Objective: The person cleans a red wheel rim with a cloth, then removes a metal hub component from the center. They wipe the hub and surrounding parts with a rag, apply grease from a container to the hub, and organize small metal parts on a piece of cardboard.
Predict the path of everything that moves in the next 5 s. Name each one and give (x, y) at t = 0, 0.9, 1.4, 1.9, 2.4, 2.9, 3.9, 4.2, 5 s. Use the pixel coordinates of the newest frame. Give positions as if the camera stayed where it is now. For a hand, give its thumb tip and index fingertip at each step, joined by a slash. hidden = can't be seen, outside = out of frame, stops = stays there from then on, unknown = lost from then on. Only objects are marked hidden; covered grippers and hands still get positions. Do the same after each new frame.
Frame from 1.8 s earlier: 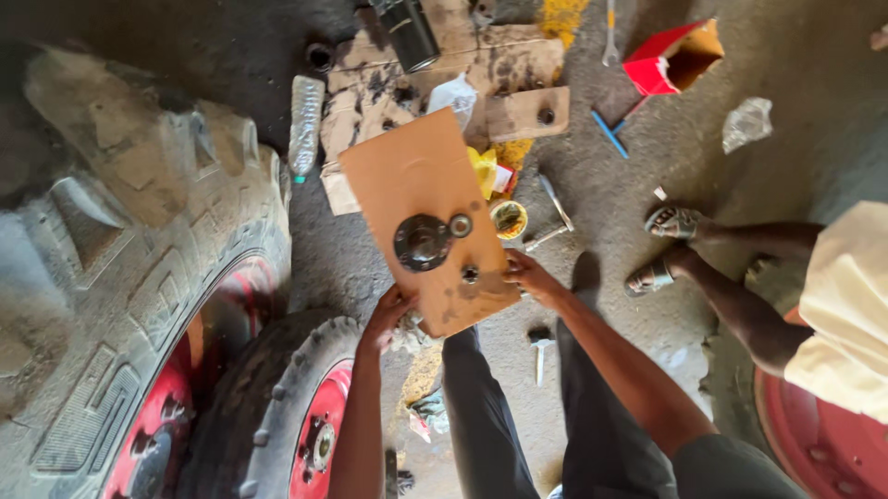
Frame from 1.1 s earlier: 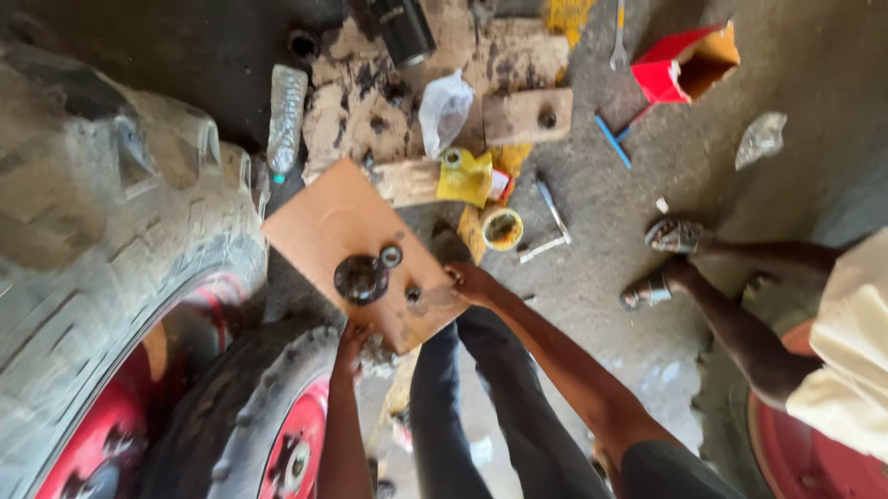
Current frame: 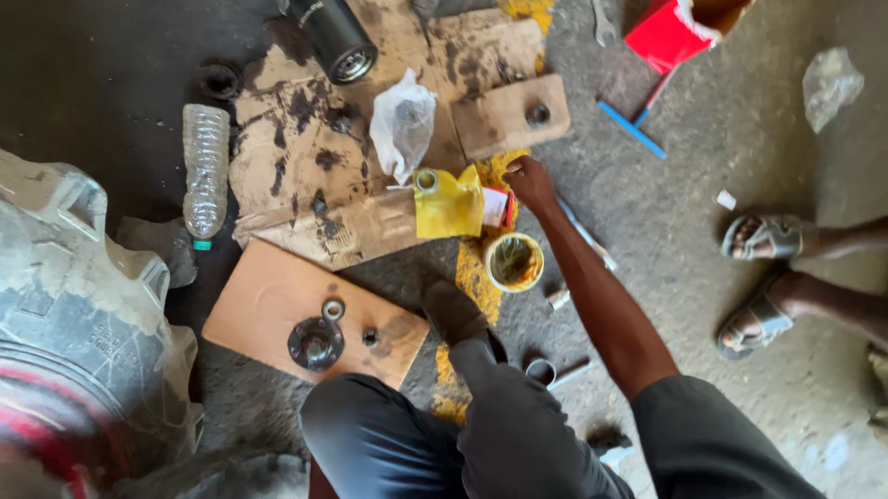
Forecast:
clean rectangular cardboard piece: (314, 319) (311, 321) (352, 350) stops
round flanged metal hub cap: (315, 344) (312, 343) (362, 373) stops
small silver bearing: (333, 309) (331, 308) (335, 339) stops
dark castle nut: (370, 337) (369, 337) (387, 349) stops
dark tapered roller bearing: (538, 115) (538, 115) (567, 166) (512, 195) (278, 321) (299, 377) stops
large grease-stained cardboard sheet: (361, 132) (361, 132) (361, 132) (361, 132) (361, 132) (361, 132) (380, 159) (375, 157) (388, 169)
dirty white rag: hidden hidden (282, 318) (212, 327) (205, 329) (251, 322) (468, 172) (484, 163) (416, 81)
bunch of small dark bolts: (536, 80) (536, 80) (536, 80) (536, 80) (536, 80) (536, 80) (536, 80) (536, 80) (548, 106)
left hand: (336, 398)/(335, 393) (308, 380)/(305, 373) (263, 297)/(261, 283) (244, 288)/(231, 272) (240, 300)/(231, 301) (246, 292)/(246, 289) (471, 128)/(464, 129) (484, 133)/(488, 118) (517, 125)/(542, 90)
right hand: (506, 174)/(512, 166) (559, 239)/(552, 241) (565, 166)/(569, 152) (519, 192)/(518, 192) (312, 310)/(305, 300) (392, 272)/(388, 260) (577, 149)/(569, 145) (562, 166)/(562, 166) (556, 123)/(555, 101)

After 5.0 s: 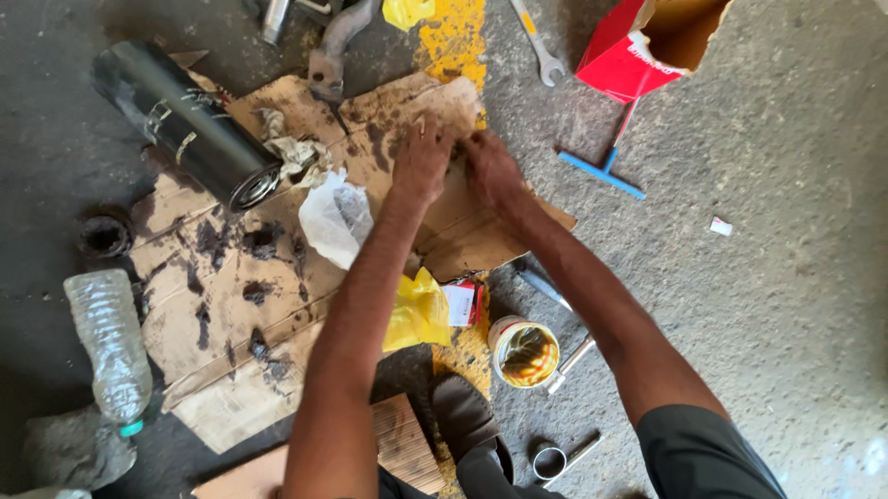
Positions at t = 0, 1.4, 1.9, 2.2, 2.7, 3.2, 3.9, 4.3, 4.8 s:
large grease-stained cardboard sheet: (298, 256) (298, 256) (298, 256) (298, 256) (298, 256) (298, 256) (298, 256) (299, 269) (288, 276)
bunch of small dark bolts: (457, 146) (458, 151) (411, 203) (365, 252) (257, 420) (275, 420) (224, 461) stops
left hand: (429, 172)/(446, 131) (440, 153)/(441, 157) (449, 182)/(441, 177) (375, 234)/(387, 232) (282, 402)/(283, 399) (289, 411)/(287, 401) (241, 387)/(215, 380) (222, 380)/(227, 373) (213, 378)/(216, 372)
right hand: (469, 160)/(462, 138) (472, 139)/(470, 132) (462, 150)/(463, 141) (399, 193)/(395, 190) (290, 383)/(288, 386) (296, 393)/(292, 399) (352, 269)/(342, 261) (465, 194)/(469, 198) (454, 195)/(458, 202)

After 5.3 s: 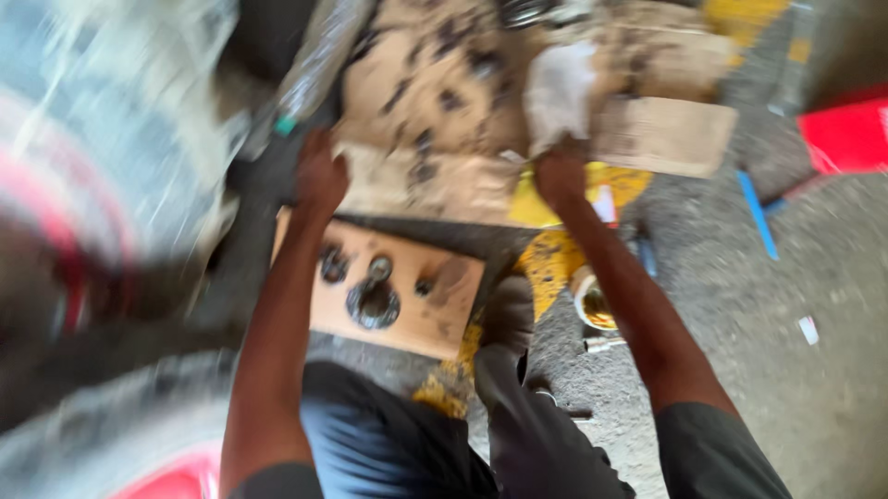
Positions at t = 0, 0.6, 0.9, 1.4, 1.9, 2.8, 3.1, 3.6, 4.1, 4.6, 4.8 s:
shiny new roller bearing: (529, 145) (472, 119) (425, 98) (400, 216) (394, 232) stops
yellow plastic bag: (544, 201) (456, 138) (449, 102) (456, 95) (456, 95) (485, 95) (487, 98) (453, 103) (441, 113) (476, 141) (499, 160)
white translucent plastic bag: (559, 91) (559, 91) (559, 91) (559, 91) (559, 91) (590, 77) (591, 91) (563, 92) (555, 95) (596, 101) (623, 141)
large grease-stained cardboard sheet: (499, 104) (421, 89) (421, 89) (421, 89) (437, 88) (536, 92) (532, 98) (509, 95) (504, 97) (538, 143) (560, 159)
small red and white box: (606, 208) (606, 208) (606, 208) (606, 208) (606, 208) (604, 196) (618, 202) (736, 321) stops
left hand: (343, 154)/(329, 126) (348, 161)/(341, 142) (347, 167)/(341, 145) (350, 172)/(347, 156) (352, 178)/(352, 166) (374, 121)/(358, 116) (374, 111)/(371, 117) (329, 109)/(341, 107) (310, 131)/(317, 122) (316, 182)/(315, 160) (348, 190)/(360, 168)
right hand: (542, 166)/(551, 159) (497, 114)/(494, 115) (465, 87)/(467, 87) (425, 220)/(426, 221) (426, 245)/(421, 238) (622, 158)/(630, 159) (639, 170)/(640, 178) (647, 163)/(632, 172) (639, 150)/(639, 144) (725, 162)/(728, 152) (736, 206)/(737, 194)

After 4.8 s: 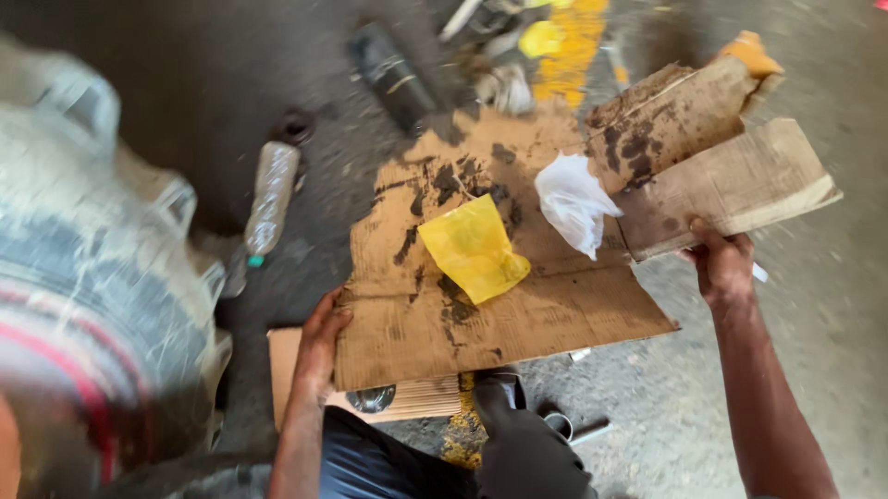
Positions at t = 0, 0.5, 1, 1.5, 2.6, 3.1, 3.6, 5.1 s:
yellow plastic bag: (473, 248) (544, 256) outside outside hidden hidden hidden hidden
white translucent plastic bag: (574, 202) (660, 280) outside outside hidden hidden hidden hidden
large grease-stained cardboard sheet: (524, 236) (607, 265) outside outside hidden hidden hidden hidden
dirty white rag: (505, 90) (505, 90) (505, 90) (505, 90) (505, 90) (505, 90) (505, 90) (497, 288)
left hand: (348, 314)/(353, 288) (371, 231)/(397, 230) (734, 490)/outside outside (477, 315)/(468, 304) (500, 341)/(488, 328) (492, 356)/(480, 340) (493, 298)/(509, 272)
right hand: (699, 223)/(697, 211) (744, 372)/(744, 362) outside outside (700, 363)/(692, 343) (589, 359)/(582, 346) (629, 325)/(623, 310) (623, 279)/(567, 285)

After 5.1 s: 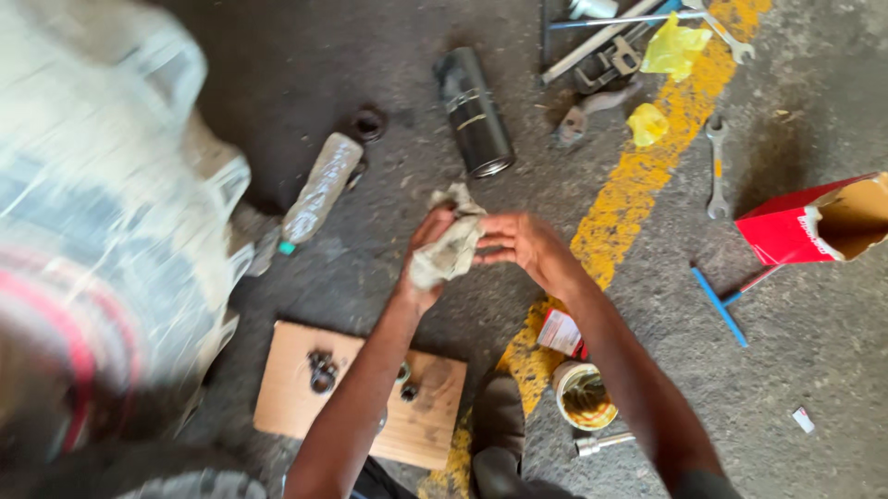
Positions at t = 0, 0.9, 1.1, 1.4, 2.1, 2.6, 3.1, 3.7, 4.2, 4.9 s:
round flanged metal hub cap: (408, 359) (408, 359) (408, 359) (408, 359) (408, 359) (408, 359) (408, 359) (393, 336) (403, 281) (372, 282)
dirty white rag: (448, 240) (391, 187) (365, 185) (285, 231) (317, 264) (364, 240) (377, 230) (448, 255) (433, 293) (342, 263)
left hand: (429, 219)/(452, 208) (412, 201)/(411, 178) (397, 203)/(378, 167) (280, 203)/(284, 192) (302, 246)/(337, 225) (374, 238)/(367, 224) (370, 231)/(402, 212) (418, 324)/(410, 319) (367, 266)/(371, 271) (352, 265)/(382, 245)
right hand: (533, 212)/(492, 218) (421, 159)/(402, 127) (407, 138)/(351, 145) (363, 209)/(322, 221) (361, 233)/(350, 181) (385, 237)/(356, 211) (390, 265)/(377, 236) (448, 210)/(452, 229) (431, 261)/(421, 262) (370, 266)/(360, 251)

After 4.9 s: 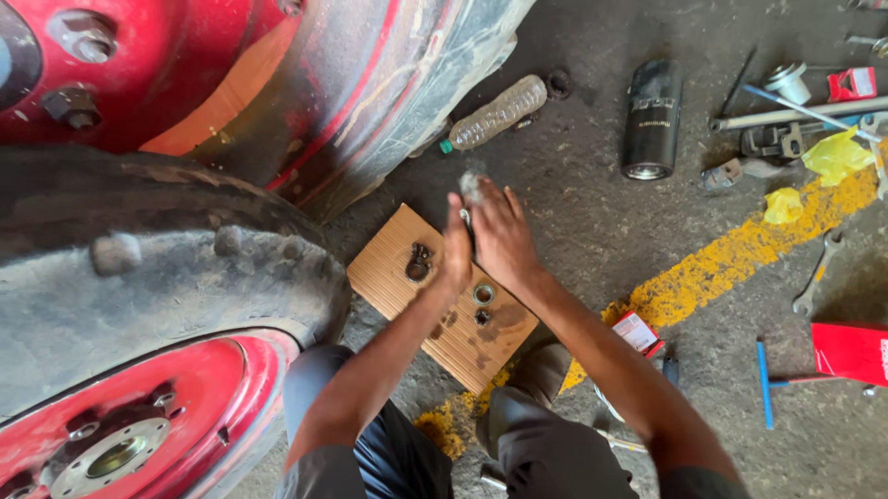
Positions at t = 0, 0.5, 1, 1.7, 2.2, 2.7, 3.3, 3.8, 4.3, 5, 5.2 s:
round flanged metal hub cap: (468, 225) (464, 199) (466, 206) (462, 226) (466, 205) (472, 184) (488, 203) (452, 198) (461, 215) (450, 198) (463, 199)
dirty white rag: (473, 189) (474, 236) (454, 183) (457, 192) (467, 221) (490, 182) (495, 184) (461, 169) (539, 170) (515, 163) (492, 189)
left hand: (453, 202)/(481, 199) (418, 188)/(451, 184) (425, 170)/(463, 172) (434, 189)/(469, 185) (428, 182)/(462, 184) (420, 167)/(456, 163) (480, 194)/(467, 175) (444, 177)/(465, 175) (429, 200)/(455, 197) (416, 183)/(439, 174) (431, 170)/(457, 167)
right hand: (480, 208)/(478, 189) (492, 237)/(478, 229) (478, 184)/(465, 178) (475, 227)/(468, 203) (474, 232)/(474, 218) (500, 196)/(499, 178) (511, 186)/(496, 188) (465, 197)/(467, 187) (538, 160)/(546, 146) (527, 171)/(525, 162) (486, 194)/(487, 190)

